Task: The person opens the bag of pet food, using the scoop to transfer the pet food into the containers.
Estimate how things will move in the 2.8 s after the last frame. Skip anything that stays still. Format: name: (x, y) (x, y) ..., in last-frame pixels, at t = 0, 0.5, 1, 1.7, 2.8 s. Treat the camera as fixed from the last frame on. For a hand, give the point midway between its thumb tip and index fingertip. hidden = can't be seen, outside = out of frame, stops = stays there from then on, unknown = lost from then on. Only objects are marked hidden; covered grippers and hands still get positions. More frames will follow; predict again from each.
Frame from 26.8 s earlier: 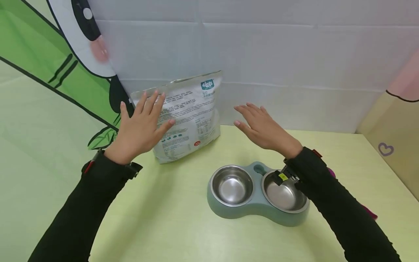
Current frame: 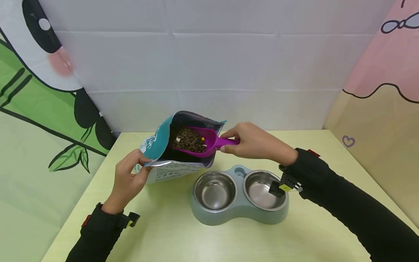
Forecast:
purple plastic scoop: (204, 142) (209, 140) (221, 135) (263, 136) (286, 152)
right hand: (215, 148) (221, 147) (236, 142) (278, 144) (301, 161)

